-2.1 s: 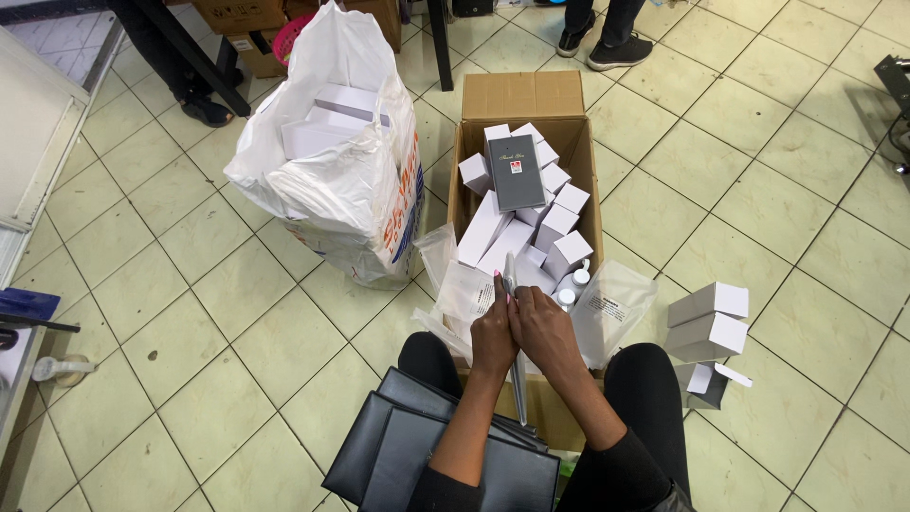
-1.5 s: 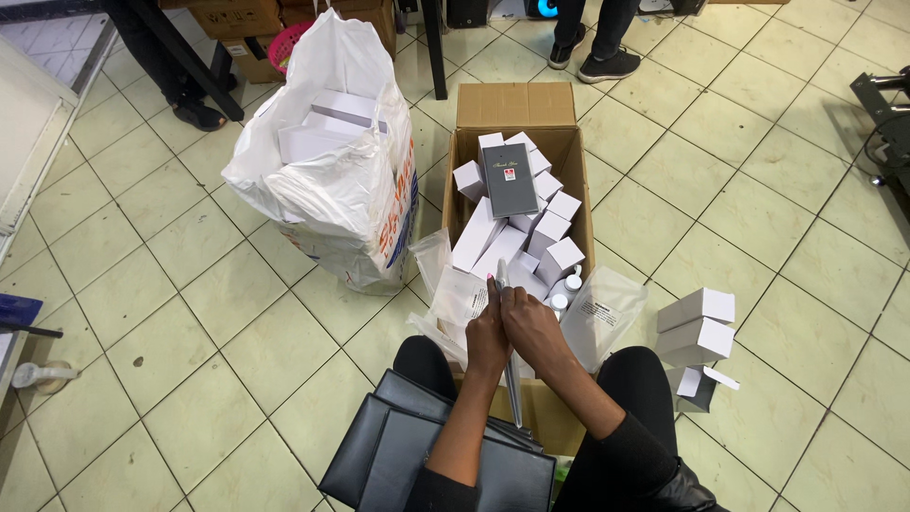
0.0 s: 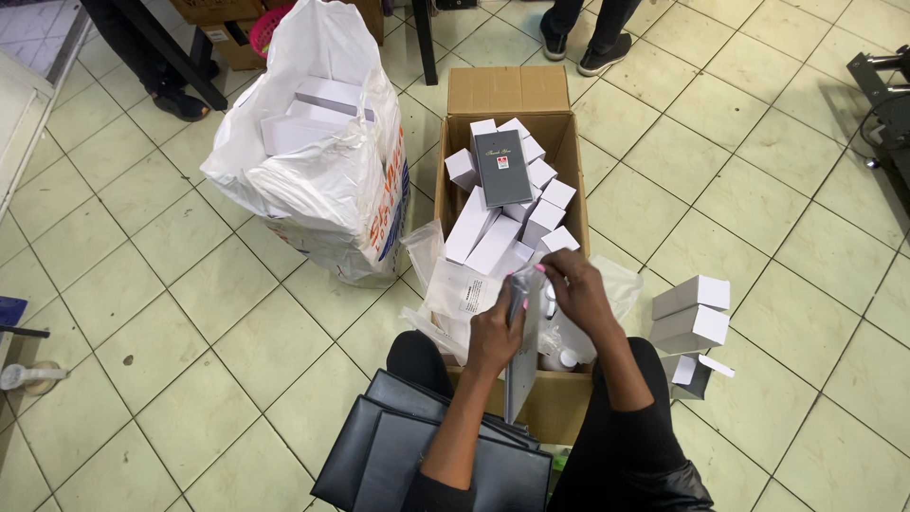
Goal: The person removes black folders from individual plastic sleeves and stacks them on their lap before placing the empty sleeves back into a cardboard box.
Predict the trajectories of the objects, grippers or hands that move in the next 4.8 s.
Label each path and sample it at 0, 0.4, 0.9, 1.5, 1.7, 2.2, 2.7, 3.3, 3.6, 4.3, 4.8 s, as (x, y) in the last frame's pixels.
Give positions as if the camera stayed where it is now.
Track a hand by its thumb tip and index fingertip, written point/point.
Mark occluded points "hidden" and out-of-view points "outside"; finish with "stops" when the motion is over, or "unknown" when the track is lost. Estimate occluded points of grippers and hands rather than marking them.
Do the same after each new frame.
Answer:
black Thank You folder: (522, 348) (527, 352) (535, 344) (534, 347) (539, 345) (535, 342) (518, 315) (546, 290) (546, 316) (537, 313) (548, 310)
clear plastic sleeve: (523, 341) (527, 345) (535, 337) (533, 340) (538, 338) (535, 335) (513, 308) (543, 280) (543, 311) (532, 312) (448, 310)
left hand: (521, 305)/(511, 277) (513, 301)/(508, 280) (513, 303)/(514, 291) (517, 304)/(519, 293) (517, 300)/(518, 288) (512, 298)/(513, 287) (467, 282)/(467, 283) (556, 344)/(539, 310) (534, 353)/(527, 329) (467, 289)/(480, 288) (384, 289)/(404, 289)
right hand: (538, 269)/(536, 265) (518, 282)/(522, 275) (547, 257)/(547, 249) (543, 256)/(541, 254) (551, 259)/(543, 251) (557, 252)/(550, 249) (575, 307)/(553, 299) (593, 316)/(579, 325) (602, 307)/(597, 308) (610, 313)/(603, 310) (617, 308)/(603, 316)

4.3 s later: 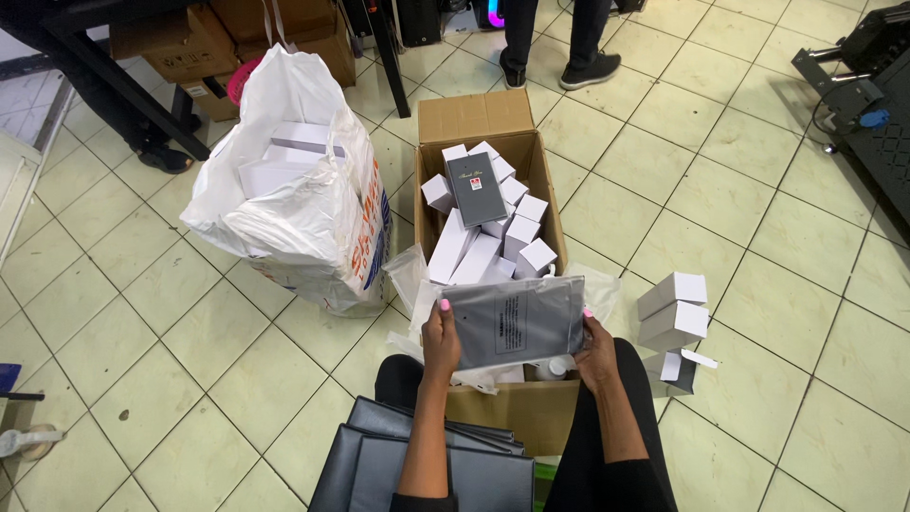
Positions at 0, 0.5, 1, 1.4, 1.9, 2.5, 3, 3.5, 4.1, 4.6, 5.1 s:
black Thank You folder: (513, 323) (526, 319) (590, 286) (563, 276) (490, 340) (515, 481) (480, 489) (449, 488) (470, 416) (445, 444) (437, 428)
clear plastic sleeve: (512, 323) (426, 329) (431, 280) (498, 322) (548, 320) stops
stack of black folders: (419, 465) (419, 465) (419, 465) (419, 465) (419, 465) (419, 465) (419, 465) (439, 469) (469, 403) (443, 441) (429, 437)
left hand: (442, 305)/(455, 304) (359, 313)/(378, 311) (386, 315)/(380, 313) (423, 291)/(424, 297) (437, 308)/(443, 299) (353, 316)/(382, 278) (342, 347)/(351, 336) (373, 461)/(361, 432) (411, 335)/(414, 340) (382, 387)/(331, 367) (474, 286)/(458, 282)
right hand: (585, 316)/(578, 314) (590, 311)/(578, 320) (638, 312)/(637, 322) (578, 327)/(589, 304) (551, 412)/(546, 365) (570, 452)/(560, 434) (519, 465)/(519, 425) (490, 442)/(525, 392) (540, 419)/(534, 405) (490, 411)/(486, 399) (511, 380)/(485, 384)

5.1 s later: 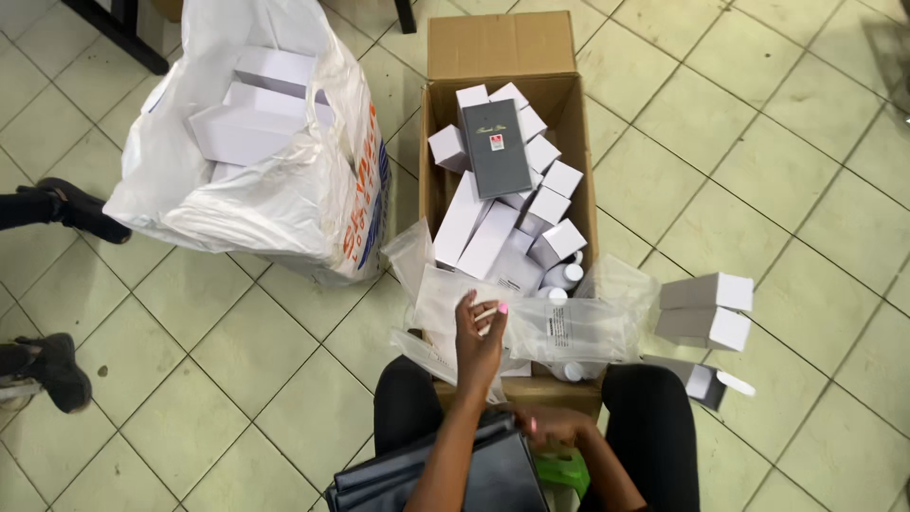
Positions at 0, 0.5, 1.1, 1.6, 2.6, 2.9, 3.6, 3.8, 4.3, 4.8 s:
black Thank You folder: (496, 148) (496, 148) (522, 230) (487, 281) (501, 318) (478, 339) (493, 354) (491, 355) (486, 350) (497, 351)
clear plastic sleeve: (496, 148) (496, 148) (522, 230) (487, 281) (500, 314) (478, 339) (493, 354) (491, 355) (489, 350) (502, 348)
left hand: (500, 312)/(478, 296) (498, 301)/(473, 286) (499, 298)/(459, 292) (487, 314)/(487, 292) (480, 308)/(462, 285) (501, 336)/(522, 316) (518, 345)/(541, 329) (514, 346)/(540, 330) (499, 350)/(525, 340) (507, 342)/(526, 325)
right hand: (533, 418)/(498, 403) (496, 197)/(503, 200) (551, 274)/(562, 250) (554, 343)/(556, 317) (538, 379)/(549, 341) (537, 343)/(552, 341) (554, 335)/(551, 351) (554, 342)/(555, 358) (569, 374)/(581, 385) (554, 345)/(565, 343)

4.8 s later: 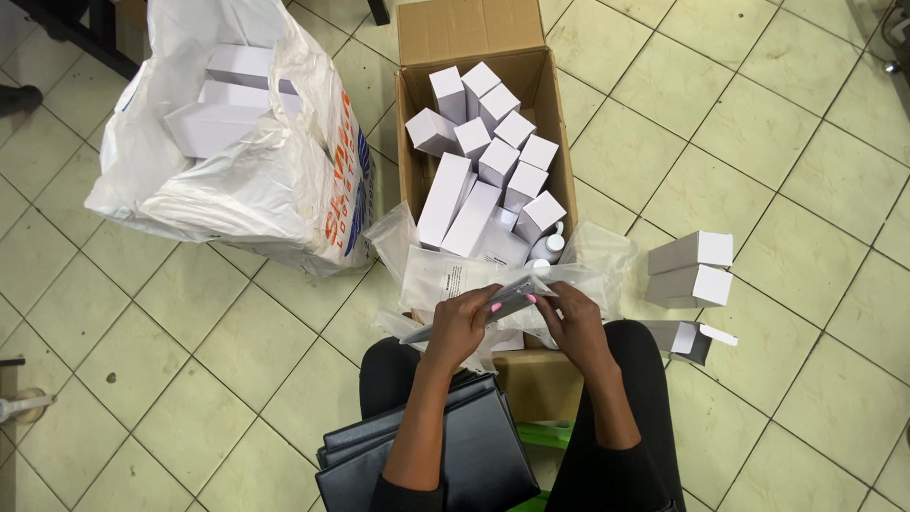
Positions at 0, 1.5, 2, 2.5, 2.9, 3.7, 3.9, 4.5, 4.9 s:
black Thank You folder: (473, 310) (468, 238) (450, 246) (447, 237) (433, 239) (440, 226) (456, 230) (509, 294) (669, 287)
clear plastic sleeve: (478, 307) (471, 242) (456, 252) (453, 245) (443, 247) (441, 228) (454, 228) (415, 262) (410, 252)
left hand: (485, 304)/(501, 285) (461, 277)/(450, 258) (437, 274)/(426, 260) (437, 265)/(423, 249) (419, 263)/(405, 249) (435, 268)/(410, 247) (449, 271)/(426, 244) (375, 271)/(386, 262) (419, 269)/(394, 263)
right hand: (527, 300)/(538, 297) (538, 312)/(535, 327) (494, 341)/(512, 367) (486, 332)/(485, 346) (483, 340)/(498, 368) (517, 304)/(514, 293) (536, 295)/(532, 283) (589, 302)/(592, 292) (735, 308)/(744, 324)

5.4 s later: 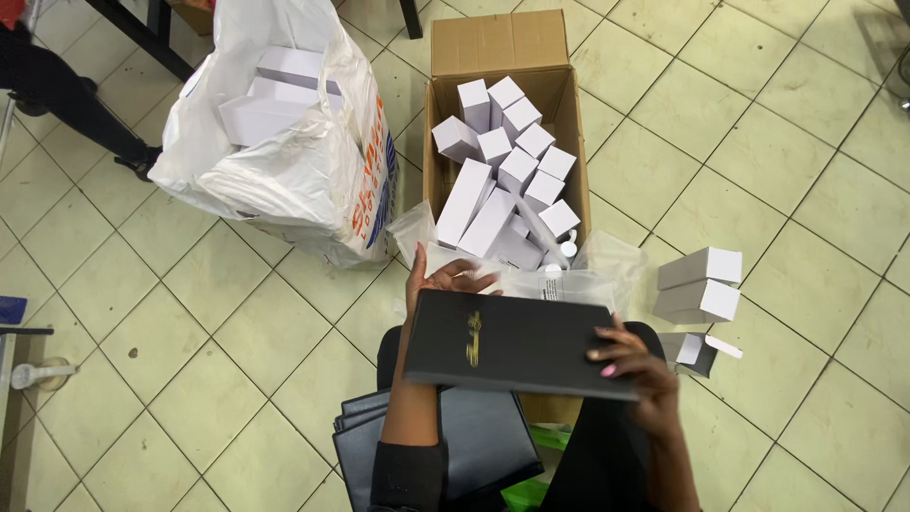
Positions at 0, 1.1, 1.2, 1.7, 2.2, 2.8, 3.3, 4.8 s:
black Thank You folder: (519, 344) (440, 449) (439, 452) (438, 455) (435, 466) (446, 422) (468, 395) (506, 357)
stack of black folders: (437, 437) (435, 435) (433, 435) (432, 418) (428, 418) (444, 394) (463, 378) (491, 338)
left hand: (419, 244)/(477, 267) (323, 426)/(314, 355) (375, 445)/(318, 393) (371, 477)/(347, 416) outside/(344, 423) (406, 410)/(386, 360) (417, 360)/(401, 325) (524, 415)/(474, 353)
right hand: (622, 388)/(608, 375) (495, 433)/(523, 397) (494, 435)/(522, 388) (498, 428)/(495, 386) (503, 477)/(513, 360) (513, 409)/(510, 390) (533, 389)/(515, 381) (572, 376)/(547, 363)

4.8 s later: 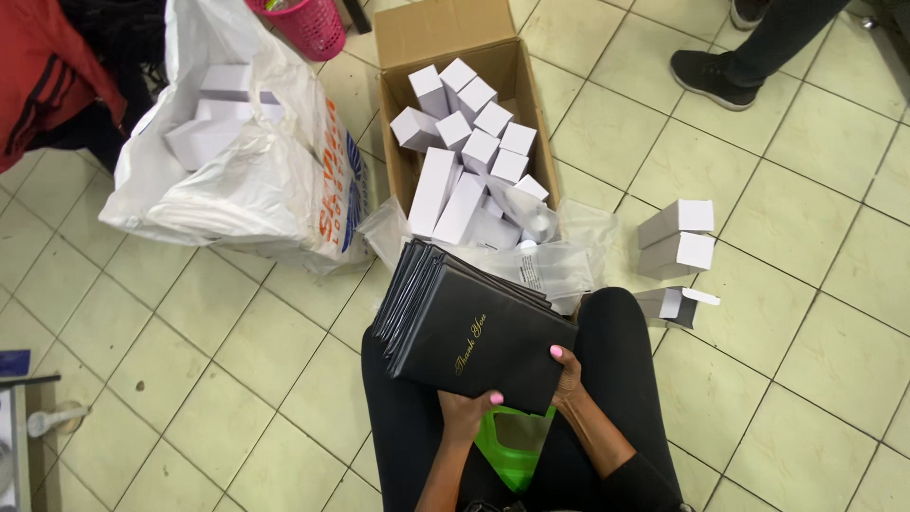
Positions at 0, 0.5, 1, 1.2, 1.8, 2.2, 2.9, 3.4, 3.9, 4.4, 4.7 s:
black Thank You folder: (483, 341) (456, 351) (454, 337) (453, 338) (453, 335) (480, 300) (479, 79) (470, 76) (484, 91) stops
stack of black folders: (471, 324) (456, 339) (454, 337) (453, 338) (453, 335) (475, 301) (470, 85) (469, 80) (483, 94) stops
left hand: (501, 395)/(449, 342) (455, 380)/(422, 347) (445, 362)/(426, 336) (445, 361)/(426, 334) (446, 358)/(425, 333) (408, 324)/(429, 293) (472, 284)/(460, 272) (472, 283)/(461, 273) (468, 278)/(458, 273) stops
right hand: (552, 349)/(528, 340) (521, 363)/(514, 348) (511, 347)/(505, 336) (511, 345)/(505, 336) (510, 344)/(503, 341) (536, 316)/(531, 306) (499, 106)/(502, 102) (482, 83)/(491, 93) (504, 97)/(519, 111) (493, 91)/(497, 120) (499, 90)/(493, 108)

